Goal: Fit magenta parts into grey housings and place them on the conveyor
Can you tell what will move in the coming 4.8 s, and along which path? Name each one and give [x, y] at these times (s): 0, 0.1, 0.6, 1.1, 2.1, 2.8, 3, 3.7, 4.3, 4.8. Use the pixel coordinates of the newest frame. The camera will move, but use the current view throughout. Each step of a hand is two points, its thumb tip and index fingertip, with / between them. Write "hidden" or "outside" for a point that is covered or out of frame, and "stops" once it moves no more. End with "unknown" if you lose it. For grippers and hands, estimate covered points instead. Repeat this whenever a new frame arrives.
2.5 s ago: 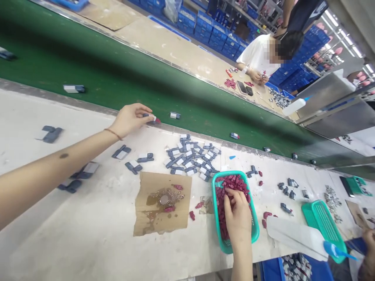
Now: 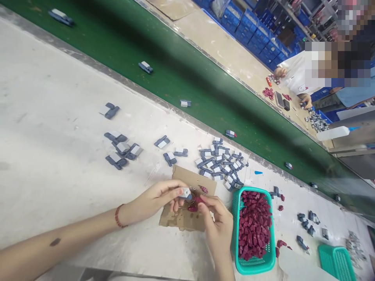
grey housing with white label: [186, 193] [185, 196] [183, 199] [205, 173] [227, 126] stops
grey housing with white label: [185, 103] [185, 103] [185, 103] [185, 103] [232, 129] [197, 192] [184, 193] [175, 190] [175, 194] [198, 165]
small magenta part: [198, 200] [198, 200] [189, 200] [215, 177] [231, 127] stops
small magenta part: hidden hidden hidden hidden hidden [237, 215] [206, 202] [190, 202] [180, 200] [201, 179]
left hand: [188, 191]/[187, 199] [188, 194]/[186, 202] [186, 196]/[184, 206] [203, 170]/[200, 175] [229, 131]/[228, 129] [197, 187]/[193, 177] [190, 193]/[188, 184] [183, 187]/[181, 181] [184, 191]/[178, 187] [205, 169]/[199, 161]
right hand: [201, 203]/[196, 200] [201, 203]/[197, 199] [191, 202]/[186, 199] [214, 207]/[212, 192] [255, 207]/[251, 208] [238, 212]/[240, 213] [206, 201]/[207, 205] [197, 202]/[193, 205] [184, 202]/[177, 206] [212, 207]/[209, 199]

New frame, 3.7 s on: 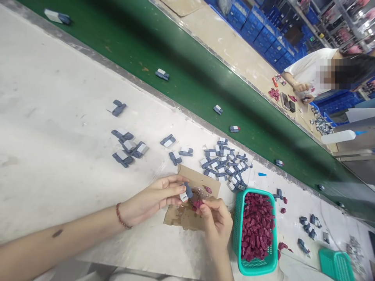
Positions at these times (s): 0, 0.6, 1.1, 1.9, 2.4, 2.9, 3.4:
grey housing with white label: [186, 193] [185, 196] [207, 168] [250, 135] stops
grey housing with white label: [218, 110] [218, 110] [218, 110] [250, 134] [253, 148] [219, 180] [187, 190]
small magenta part: [197, 204] [188, 202] [210, 181] [249, 139] stops
left hand: [190, 188]/[188, 182] [191, 193]/[184, 187] [213, 171]/[206, 163] [245, 137]/[250, 133] [253, 144]/[251, 144] [214, 167]/[210, 165] [189, 184]/[185, 178]
right hand: [204, 204]/[199, 206] [191, 203]/[184, 208] [219, 210]/[215, 201] [257, 210]/[251, 207] [254, 214]/[249, 210] [251, 213]/[244, 204] [248, 210]/[248, 208]

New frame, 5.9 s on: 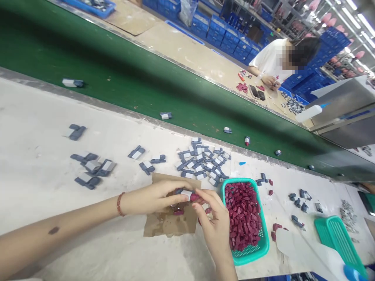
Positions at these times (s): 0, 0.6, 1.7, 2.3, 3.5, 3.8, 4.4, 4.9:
grey housing with white label: [186, 194] hidden [261, 147] stops
grey housing with white label: [227, 130] [227, 130] [166, 169] [165, 192] [157, 206] [157, 207] [207, 136] [232, 139]
grey housing with white label: [166, 116] [166, 116] [166, 116] [166, 116] [166, 116] [166, 116] [166, 116] [181, 134]
small magenta part: [195, 197] hidden [265, 148] stops
small magenta part: hidden hidden [199, 209] [166, 200] [158, 203] [161, 205] [215, 139] [236, 140]
left hand: [190, 197]/[194, 198] [225, 136]/[226, 131] [174, 173]/[172, 170] [160, 196]/[159, 190] [157, 207]/[168, 199] [160, 208]/[170, 203] [207, 139]/[209, 135] [245, 148]/[250, 144]
right hand: [196, 203]/[193, 191] [240, 201]/[236, 196] [200, 209]/[200, 206] [175, 199]/[173, 206] [165, 203]/[164, 206] [166, 206]/[164, 211] [242, 190]/[234, 185] [254, 191]/[246, 186]

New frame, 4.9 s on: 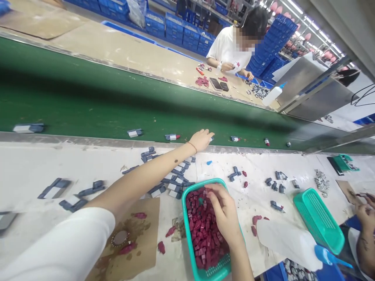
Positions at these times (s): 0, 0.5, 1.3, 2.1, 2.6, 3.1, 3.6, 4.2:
grey housing with white label: [114, 156] [148, 169] outside outside outside [52, 212] [144, 139] [144, 139]
small magenta part: [206, 192] [176, 230] [54, 252] [19, 263] [4, 267] [83, 208] [151, 137] [151, 137]
left hand: [209, 142]/[214, 137] [160, 167]/[166, 160] [62, 242]/[86, 222] [84, 251]/[82, 248] [84, 250]/[83, 249] [122, 197]/[128, 192] [154, 137]/[155, 133] [201, 140]/[202, 137]
right hand: [211, 191]/[204, 187] [191, 212]/[190, 220] [111, 233]/[106, 242] [96, 233]/[102, 240] [81, 241]/[84, 252] [139, 229]/[140, 217] [169, 249]/[164, 240] [213, 220]/[212, 207]

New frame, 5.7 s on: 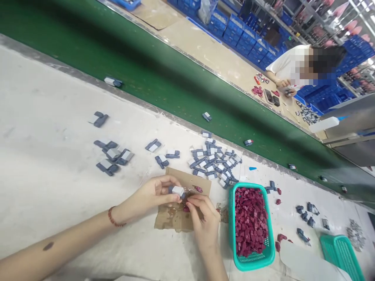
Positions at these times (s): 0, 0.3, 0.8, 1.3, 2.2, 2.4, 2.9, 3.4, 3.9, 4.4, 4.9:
grey housing with white label: [178, 190] [178, 193] [179, 200] [178, 200] [209, 145] [213, 125] [238, 134] stops
grey housing with white label: [206, 116] [206, 116] [206, 116] [206, 116] [206, 116] [206, 116] [266, 146] [272, 157] [184, 189] [167, 188] [173, 188]
small magenta part: [187, 200] [186, 196] [193, 197] [187, 196] [229, 151] [228, 130] [242, 137] stops
small magenta part: hidden hidden hidden hidden hidden hidden hidden [257, 215] [201, 202] [183, 197] [191, 198]
left hand: [184, 198]/[179, 189] [181, 193]/[177, 189] [182, 199]/[181, 199] [183, 203]/[183, 202] [211, 148]/[208, 145] [212, 126]/[210, 125] [248, 144]/[253, 143] [249, 151]/[242, 150] [185, 195]/[182, 186] [177, 195]/[179, 184] [178, 192]/[186, 189]
right hand: [191, 203]/[184, 203] [192, 201]/[185, 200] [198, 195]/[195, 199] [191, 194]/[190, 198] [245, 213]/[240, 205] [251, 212]/[247, 206] [247, 211]/[242, 207] [257, 215]/[257, 212] [204, 202]/[201, 210] [188, 199]/[183, 209] [195, 196]/[193, 202]

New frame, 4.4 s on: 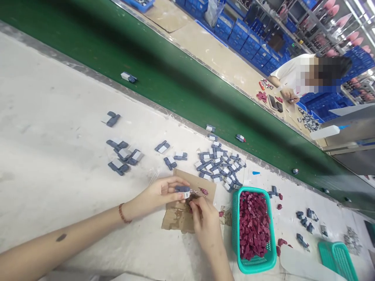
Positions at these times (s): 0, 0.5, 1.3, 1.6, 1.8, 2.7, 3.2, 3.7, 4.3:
grey housing with white label: [183, 192] [184, 195] [183, 205] [184, 207] [189, 179] [242, 146] stops
grey housing with white label: [210, 128] [210, 128] [210, 128] [210, 128] [210, 128] [254, 155] [213, 167] [181, 190] [181, 199]
small magenta part: [191, 200] [199, 201] [189, 204] [197, 210] [205, 183] [246, 147] stops
small magenta part: hidden hidden hidden hidden hidden [266, 223] [204, 212] [193, 199] [193, 205]
left hand: [188, 198]/[187, 187] [188, 196]/[193, 192] [189, 202]/[186, 214] [188, 209]/[193, 203] [196, 187]/[200, 176] [253, 156]/[255, 156] [218, 172]/[209, 166] [185, 193]/[184, 184] [187, 204]/[189, 202]
right hand: [196, 202]/[191, 212] [203, 199]/[201, 205] [191, 202]/[189, 210] [212, 210]/[207, 209] [253, 211]/[248, 207] [273, 223]/[264, 219] [209, 212]/[205, 221] [196, 201]/[192, 210] [200, 201]/[197, 208]

